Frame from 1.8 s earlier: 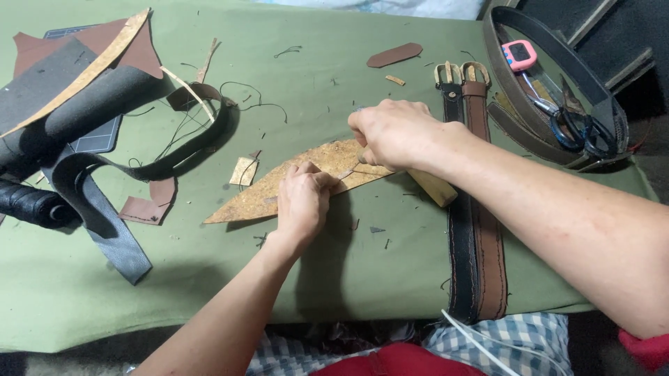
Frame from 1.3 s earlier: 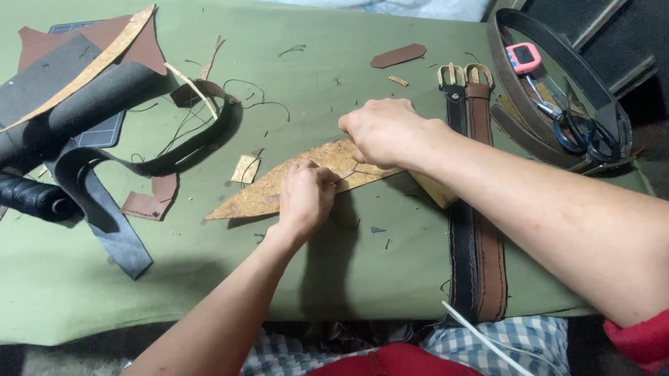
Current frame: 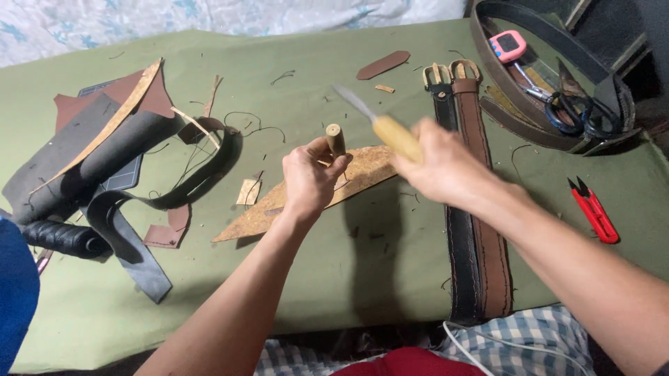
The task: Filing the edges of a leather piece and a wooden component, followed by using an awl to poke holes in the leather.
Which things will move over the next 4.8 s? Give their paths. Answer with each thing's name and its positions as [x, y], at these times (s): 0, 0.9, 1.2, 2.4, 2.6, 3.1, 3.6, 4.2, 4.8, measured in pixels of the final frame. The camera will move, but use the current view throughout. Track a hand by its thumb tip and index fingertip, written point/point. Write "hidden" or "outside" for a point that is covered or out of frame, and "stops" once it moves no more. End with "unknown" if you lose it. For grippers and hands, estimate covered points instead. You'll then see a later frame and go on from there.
wooden-handled awl: [336, 142] [346, 137] [352, 138] [339, 145] [341, 139] [339, 139] [339, 151] [322, 138] [369, 218]
wooden-handled flat chisel: [389, 131] [387, 83] [385, 147] [374, 160] [398, 34] [406, 38] [434, 136] [442, 152] [442, 152]
tan leaf-shaped leather piece: [343, 180] [343, 180] [343, 180] [343, 180] [343, 180] [343, 180] [343, 180] [334, 163] [297, 191]
left hand: [349, 159]/[344, 152] [352, 155]/[344, 163] [356, 157]/[352, 159] [348, 155]/[349, 158] [349, 156]/[346, 161] [351, 154]/[344, 160] [348, 163]/[345, 163] [338, 152]/[335, 153] [338, 213]/[352, 163]
right hand: [409, 160]/[417, 145] [391, 137]/[405, 102] [394, 174]/[395, 170] [387, 184]/[392, 158] [403, 104]/[410, 99] [395, 127]/[398, 103] [441, 153]/[448, 144] [395, 145]/[396, 161] [347, 217]/[356, 198]

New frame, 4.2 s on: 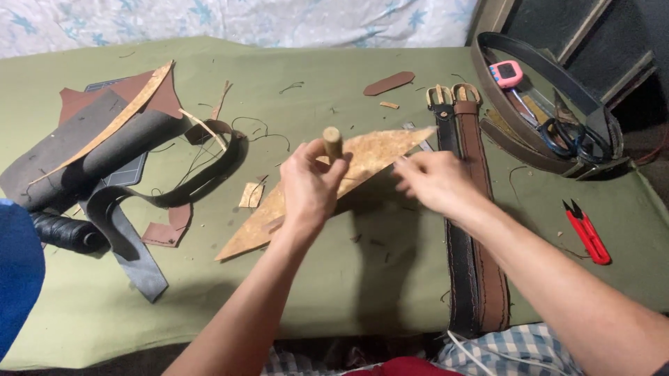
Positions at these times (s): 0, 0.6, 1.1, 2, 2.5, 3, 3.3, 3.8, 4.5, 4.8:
wooden-handled awl: [333, 146] [373, 227] [373, 190] [372, 213] [387, 219] [375, 217] [388, 223] [380, 183] [379, 187] [382, 189]
tan leaf-shaped leather piece: [348, 169] [310, 194] [337, 147] [348, 188] stops
thin brown leather strip: [277, 223] [289, 215] [291, 216] [295, 218] [297, 218] [296, 218] [344, 209] [318, 201] [337, 140] [340, 140]
left hand: [348, 160]/[344, 161] [344, 220]/[361, 171] [325, 170]/[298, 142] [360, 211]/[360, 204] [360, 209]/[363, 203] [358, 208]/[360, 202] [345, 188]/[346, 183] [341, 139]/[336, 126] [342, 138]/[329, 120] [345, 140]/[335, 119]
right hand: [402, 158]/[401, 173] [353, 224]/[360, 207] [370, 210]/[366, 180] [374, 225]/[382, 227] [374, 209]/[365, 217] [376, 216]/[374, 235] [376, 200]/[371, 212] [369, 157]/[359, 171] [371, 165]/[361, 179] [374, 162]/[360, 180]

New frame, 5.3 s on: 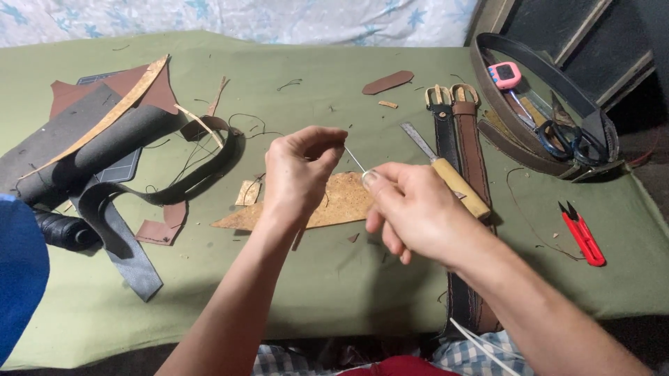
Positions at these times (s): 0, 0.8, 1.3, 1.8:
thin brown leather strip: [300, 235] [332, 146] [315, 195] [328, 205]
left hand: [342, 147]/[348, 136] [342, 144]/[350, 130] [331, 127]/[344, 127] [325, 128]/[332, 130]
right hand: [368, 175]/[355, 185] [382, 161]/[358, 177] [371, 163]/[360, 162] [371, 167]/[343, 176]

